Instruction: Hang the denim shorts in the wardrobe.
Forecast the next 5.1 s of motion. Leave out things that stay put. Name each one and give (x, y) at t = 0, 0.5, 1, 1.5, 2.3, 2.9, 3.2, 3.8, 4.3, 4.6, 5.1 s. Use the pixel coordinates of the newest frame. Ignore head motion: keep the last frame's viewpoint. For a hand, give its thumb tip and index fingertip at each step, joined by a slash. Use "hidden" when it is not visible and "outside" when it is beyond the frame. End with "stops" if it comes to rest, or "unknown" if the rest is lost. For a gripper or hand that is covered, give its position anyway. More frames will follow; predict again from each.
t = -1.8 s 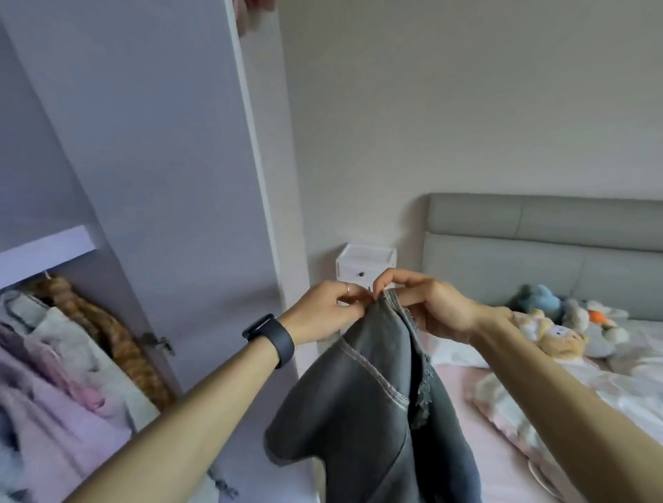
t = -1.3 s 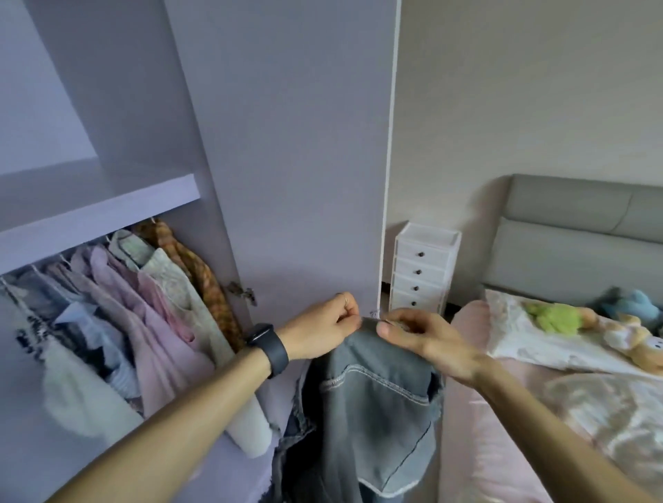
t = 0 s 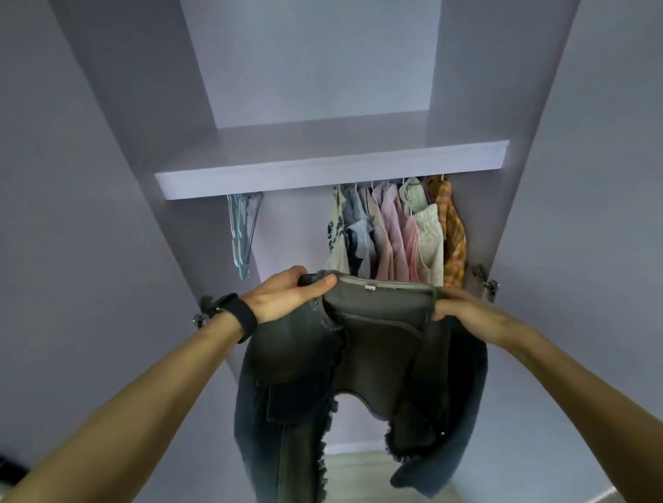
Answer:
frayed denim garment: (363, 368) (323, 351) (305, 340) (289, 339) (195, 332) (200, 348) (190, 342) (294, 419) (386, 457) (375, 448) (363, 407)
blue wire hanger: hidden hidden hidden hidden (246, 216) (248, 216) (270, 211) (314, 314) (392, 367) (430, 355) (376, 343)
left hand: (334, 276)/(316, 290) (315, 280)/(307, 282) (295, 276)/(290, 261) (276, 269)/(268, 273) (153, 277)/(162, 258) (162, 278)/(167, 257) (154, 284)/(163, 265) (292, 346)/(296, 357) (356, 367)/(354, 378) (376, 372)/(372, 374) (344, 360)/(338, 341)
right hand: (426, 309)/(414, 305) (341, 291)/(339, 290) (316, 271)/(324, 275) (297, 277)/(296, 272) (245, 250)/(253, 251) (249, 238)/(249, 249) (272, 220)/(270, 234) (385, 343)/(402, 361) (411, 376)/(401, 390) (420, 314)/(421, 323) (363, 347)/(366, 351)

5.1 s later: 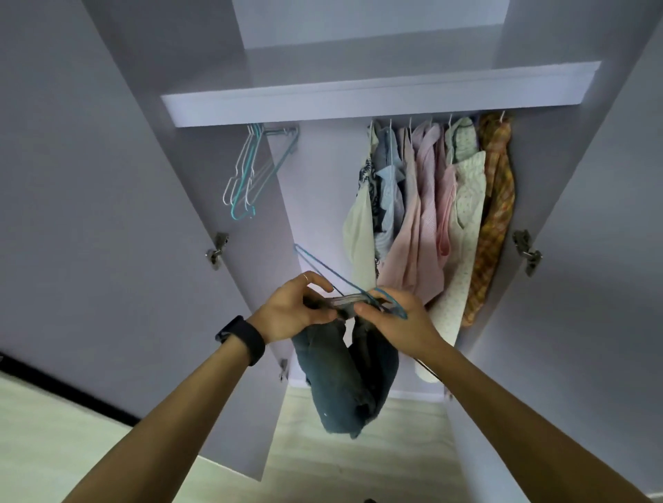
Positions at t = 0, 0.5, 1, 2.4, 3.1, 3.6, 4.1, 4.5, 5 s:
frayed denim garment: (345, 365) (353, 350) (370, 348) (398, 379) (297, 327) (314, 333) (327, 353) (345, 315) (310, 285)
blue wire hanger: (368, 303) (375, 270) (406, 273) (453, 292) (431, 320) (394, 288) (392, 284) (417, 205) (340, 148)
left hand: (334, 315)/(331, 295) (309, 314)/(313, 311) (287, 314)/(294, 307) (342, 311)/(346, 311) (298, 240)/(300, 240) (361, 265)/(353, 256) (347, 262)/(350, 259) (348, 216)/(348, 213) (288, 187)/(286, 186)
right hand: (356, 305)/(359, 310) (359, 266)/(370, 281) (391, 264)/(402, 274) (438, 293)/(441, 302) (422, 288)/(415, 305) (371, 255)/(371, 275) (372, 253)/(380, 259) (388, 308)/(399, 311) (366, 266)/(365, 262)

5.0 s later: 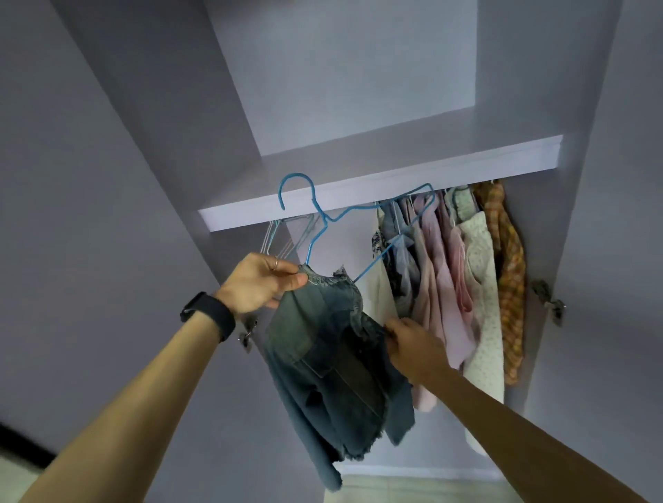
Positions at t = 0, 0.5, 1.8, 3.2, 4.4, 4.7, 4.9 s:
frayed denim garment: (337, 363) (333, 381) (334, 358) (338, 406) (346, 420) (349, 410) (356, 402)
blue wire hanger: (347, 239) (321, 264) (340, 283) (347, 334) (334, 352) (336, 346) (338, 340)
left hand: (307, 278)/(305, 276) (264, 292)/(264, 291) (288, 294)/(290, 288) (314, 331)/(326, 324) (330, 327)/(335, 333) (325, 319)/(331, 324) (327, 311)/(331, 316)
right hand: (388, 335)/(387, 331) (388, 340)/(391, 323) (382, 299)/(387, 261) (385, 329)/(379, 329) (364, 343)/(383, 351) (382, 347)/(402, 356) (381, 343)/(384, 346)

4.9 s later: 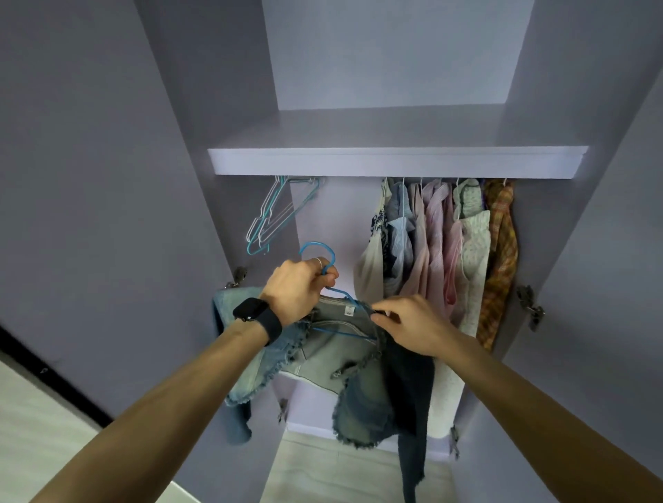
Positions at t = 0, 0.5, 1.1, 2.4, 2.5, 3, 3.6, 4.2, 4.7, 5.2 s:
frayed denim garment: (337, 363) (359, 345) (338, 362) (335, 354) (338, 357) (352, 346) (343, 327) (346, 293) (354, 253) (349, 267)
blue wire hanger: (331, 303) (345, 307) (337, 303) (346, 299) (342, 301) (341, 283) (332, 255) (345, 229) (365, 194) (361, 201)
left hand: (326, 274)/(329, 279) (351, 295)/(352, 297) (341, 275)/(344, 281) (345, 272)/(354, 276) (338, 274)/(347, 279) (343, 257)/(340, 255) (276, 210)/(275, 167) (282, 187)/(274, 157) stops
right hand: (372, 314)/(373, 318) (380, 280)/(382, 289) (385, 295)/(381, 304) (381, 304)/(377, 301) (383, 311)/(385, 315) (378, 299)/(381, 303) (348, 272)/(353, 276) (351, 252)/(353, 253) (364, 204)/(369, 204) (352, 225)/(364, 221)

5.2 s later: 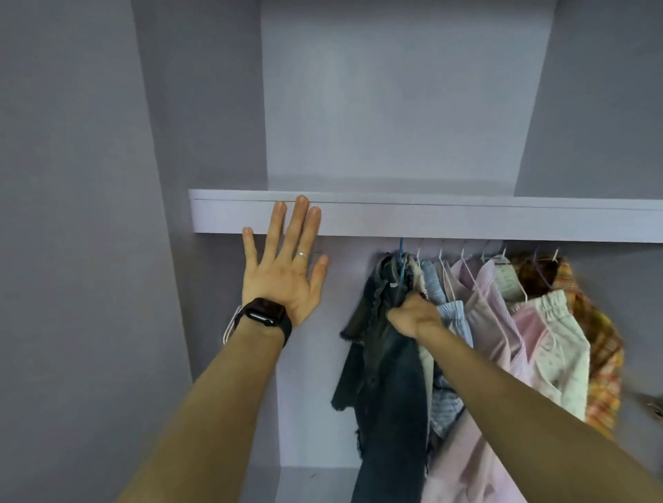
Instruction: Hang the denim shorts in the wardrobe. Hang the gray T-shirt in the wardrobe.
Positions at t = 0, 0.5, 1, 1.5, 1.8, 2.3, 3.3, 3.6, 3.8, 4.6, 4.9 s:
frayed denim garment: (385, 379) (393, 397) stops
left hand: (318, 252)/(305, 208) (369, 302)/(357, 262) unknown
right hand: (394, 314)/(404, 307) (528, 418)/(512, 374) unknown

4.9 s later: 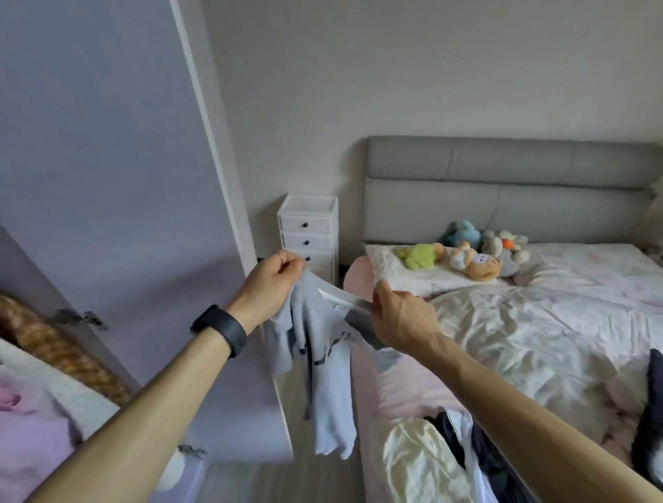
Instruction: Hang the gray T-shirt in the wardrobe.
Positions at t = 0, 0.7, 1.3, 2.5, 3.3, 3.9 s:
gray T-shirt: (326, 347) (138, 394) outside outside hidden hidden
left hand: (297, 260)/(305, 268) outside/(3, 361) outside unknown
right hand: (367, 303)/(381, 303) (155, 318)/(158, 325) (7, 402)/(15, 411) outside unknown

